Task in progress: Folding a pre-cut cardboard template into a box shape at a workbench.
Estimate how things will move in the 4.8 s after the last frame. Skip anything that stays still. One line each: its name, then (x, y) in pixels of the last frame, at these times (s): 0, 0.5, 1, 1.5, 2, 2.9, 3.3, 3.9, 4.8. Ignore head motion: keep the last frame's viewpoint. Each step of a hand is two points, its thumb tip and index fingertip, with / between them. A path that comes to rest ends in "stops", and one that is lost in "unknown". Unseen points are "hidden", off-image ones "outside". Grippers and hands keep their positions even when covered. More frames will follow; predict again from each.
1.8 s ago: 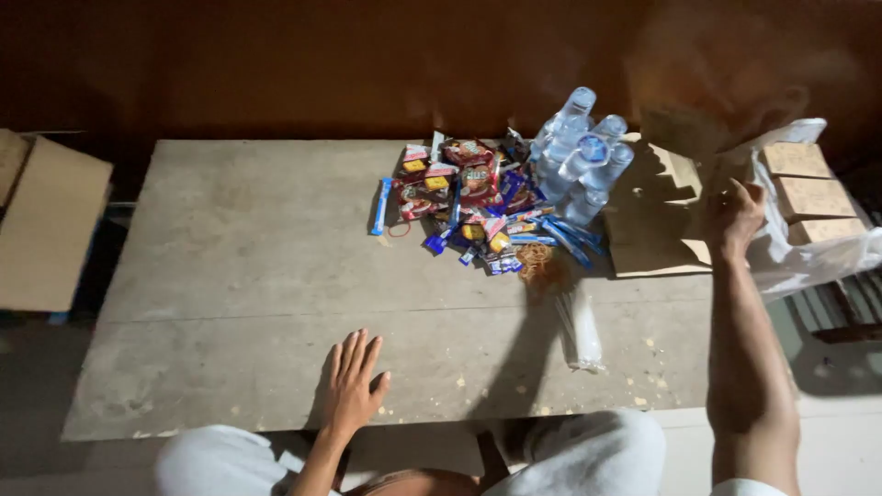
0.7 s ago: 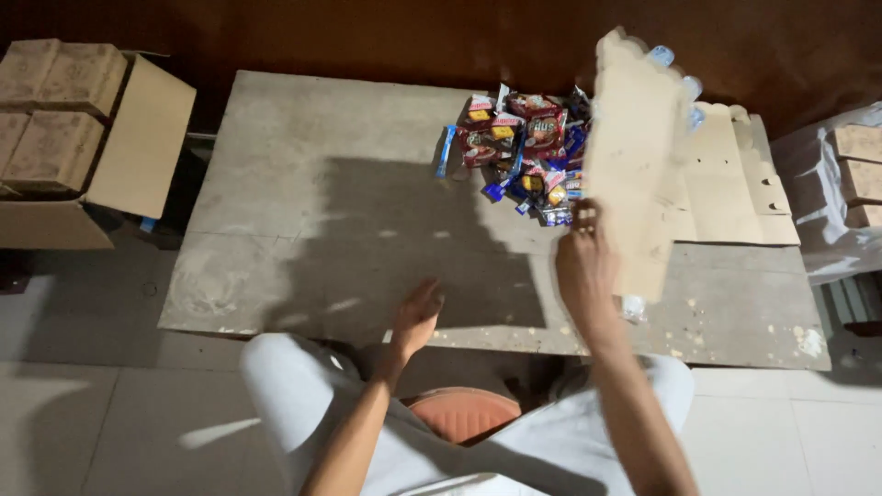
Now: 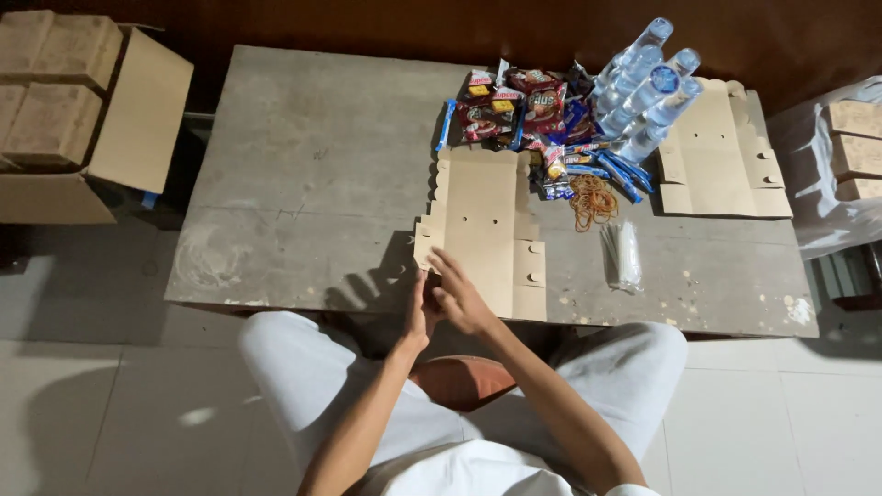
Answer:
left hand: (420, 269)/(428, 266) (429, 293)/(411, 277) (469, 322)/(467, 283) (459, 317)/(459, 284) (449, 312)/(447, 283) (431, 311)/(439, 285) (428, 301)/(432, 281) (418, 280)/(408, 251) (460, 324)/(479, 287)
right hand: (436, 290)/(427, 255) (490, 317)/(486, 293) (488, 315)/(494, 289) (488, 318)/(494, 278) (493, 316)/(497, 281) (515, 315)/(505, 287) (535, 301)/(520, 282) (531, 281)/(553, 252) (510, 286)/(510, 281)

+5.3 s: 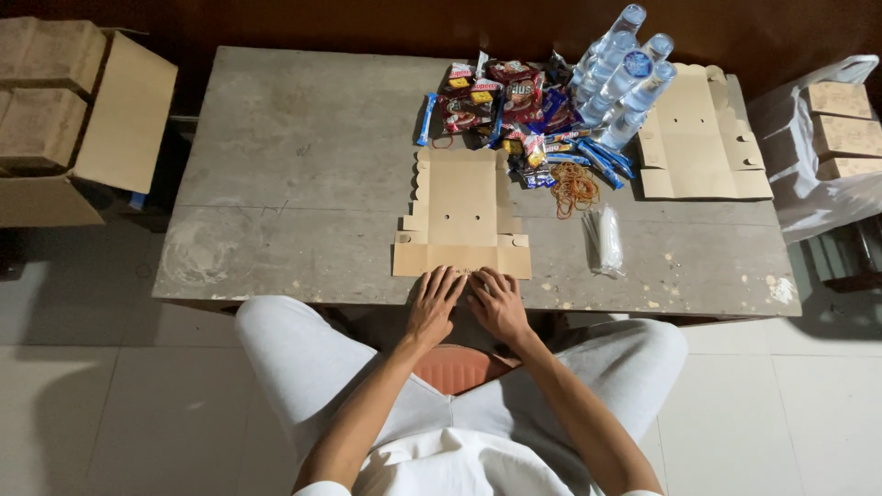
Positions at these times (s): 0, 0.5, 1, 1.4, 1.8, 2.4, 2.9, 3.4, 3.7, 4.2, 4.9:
brown pre-cut cardboard box template: (462, 220) (461, 219) (462, 219) (464, 219) (461, 218) (463, 219) (462, 218) (463, 218) (460, 220) (457, 233) (456, 250)
left hand: (442, 316)/(464, 277) (446, 312)/(458, 277) (437, 312)/(425, 279) (436, 307)/(423, 278) (436, 310)/(445, 274) (436, 308)/(439, 274) (439, 307)/(440, 275) (439, 307)/(440, 276) (439, 307)/(439, 277) (434, 308)/(434, 277) (425, 310)/(422, 276)
right hand: (469, 295)/(468, 278) (467, 295)/(468, 277) (467, 296)/(469, 279) (464, 300)/(450, 276) (453, 310)/(446, 280) (458, 294)/(460, 278) (486, 292)/(491, 278) (525, 288)/(529, 279) (525, 289)/(532, 279) (475, 303)/(482, 267) (489, 311)/(487, 272)

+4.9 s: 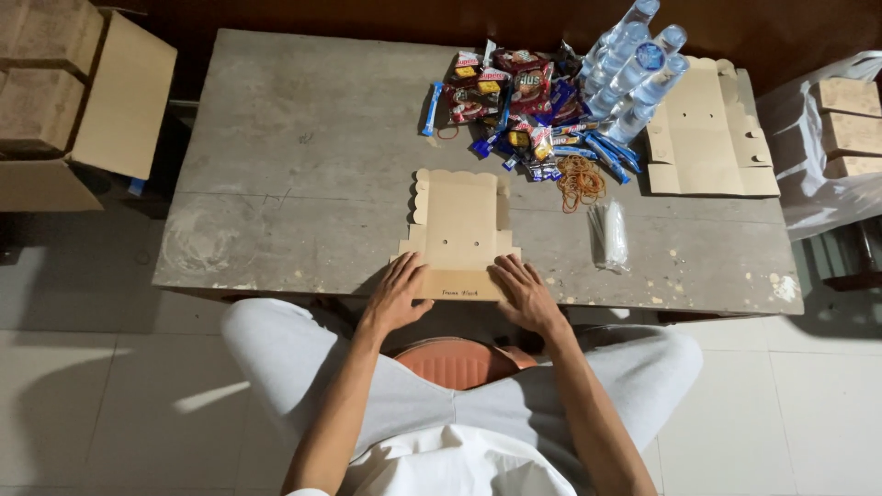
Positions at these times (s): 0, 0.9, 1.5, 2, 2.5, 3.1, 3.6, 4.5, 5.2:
brown pre-cut cardboard box template: (460, 242) (459, 236) (459, 228) stops
left hand: (429, 302)/(426, 269) (402, 261)/(405, 247) (398, 254)/(387, 225) (455, 290)/(464, 267) (456, 292)/(466, 268) (456, 283)/(465, 259) (434, 220)/(431, 214) (472, 287)/(475, 272) (455, 284)/(457, 267)
right hand: (493, 304)/(491, 265) (523, 267)/(512, 257) (520, 254)/(527, 261) (520, 254)/(526, 263) (530, 248)/(528, 262) (520, 252)/(540, 238) (512, 254)/(519, 244) (479, 275)/(480, 251) (480, 274)/(475, 256)

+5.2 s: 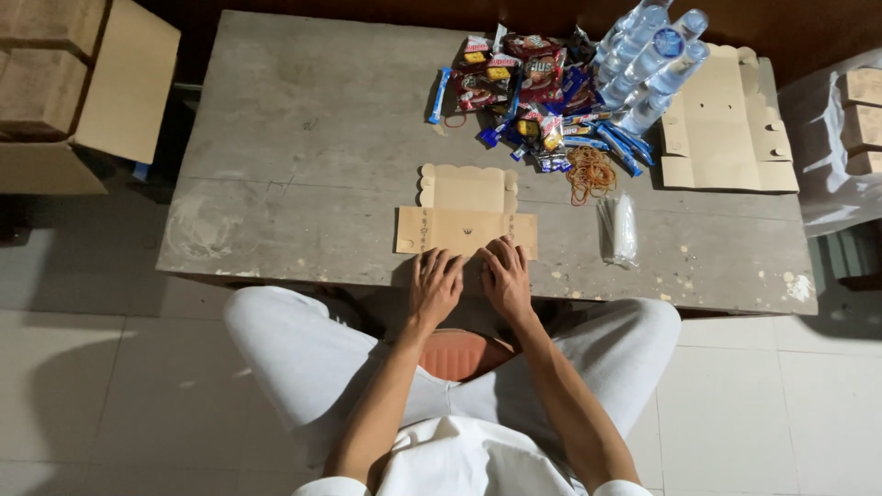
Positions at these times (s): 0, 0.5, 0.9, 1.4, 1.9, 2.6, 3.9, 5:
brown pre-cut cardboard box template: (467, 218) (466, 218) (465, 217) (466, 218) (466, 217) (466, 218) (460, 230) (467, 237)
left hand: (460, 276)/(462, 258) (420, 268)/(422, 256) (397, 268)/(392, 258) (466, 290)/(461, 259) (464, 295)/(460, 258) (468, 288)/(460, 257) (444, 257)/(445, 251) (453, 230)/(446, 205)
right hand: (484, 266)/(480, 248) (485, 263)/(480, 249) (484, 262)/(481, 248) (481, 267)/(480, 248) (466, 268)/(467, 260) (514, 268)/(514, 261) (470, 271)/(473, 256) (487, 235)/(491, 221)

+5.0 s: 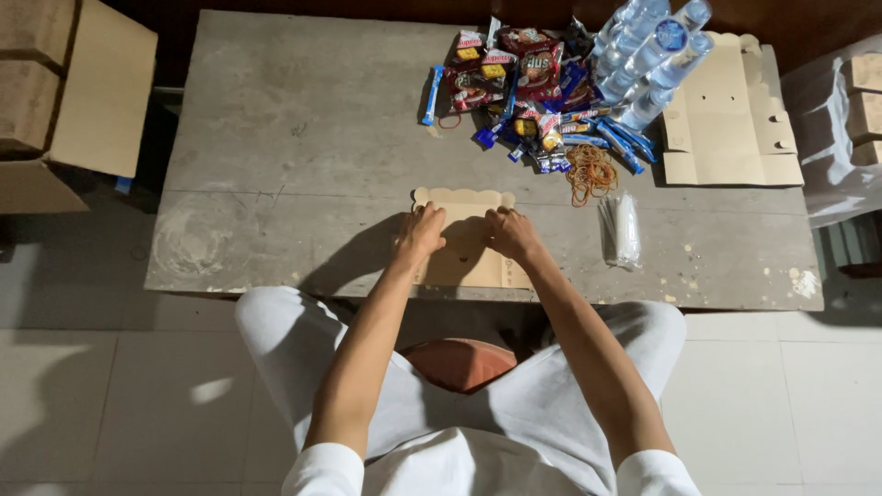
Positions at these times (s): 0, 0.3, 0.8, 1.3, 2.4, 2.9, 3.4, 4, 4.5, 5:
left hand: (450, 238)/(441, 211) (437, 237)/(448, 190) (439, 234)/(450, 204) (436, 239)/(455, 206) (440, 237)/(453, 210) (488, 246)/(504, 209) (479, 240)/(488, 207) (449, 235)/(448, 204) (449, 233)/(436, 204) (443, 246)/(439, 213)
right hand: (486, 240)/(489, 225) (484, 243)/(478, 185) (485, 238)/(477, 204) (475, 246)/(462, 207) (490, 241)/(504, 205) (516, 229)/(504, 206) (511, 242)/(506, 205) (489, 242)/(508, 204) (504, 233)/(507, 204) (415, 230)/(427, 200)

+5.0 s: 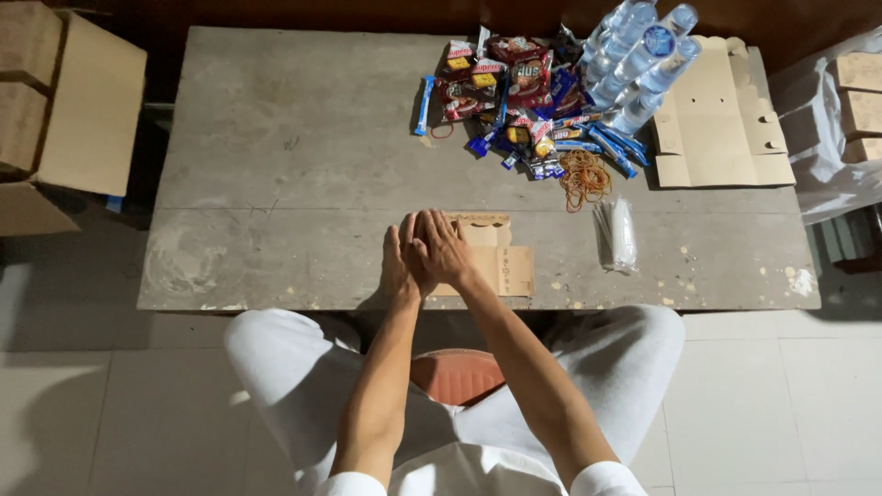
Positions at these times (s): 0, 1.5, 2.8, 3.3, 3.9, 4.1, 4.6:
left hand: (443, 257)/(437, 223) (447, 246)/(432, 217) (444, 250)/(431, 212) (465, 262)/(452, 245) (454, 312)/(459, 309) (457, 313)/(456, 298) (453, 313)/(457, 289)
right hand: (414, 241)/(424, 210) (484, 242)/(498, 213) (469, 218)/(476, 209) (475, 212)/(477, 205) (482, 188)/(476, 184) (481, 186)/(475, 182) (481, 241)/(478, 239)

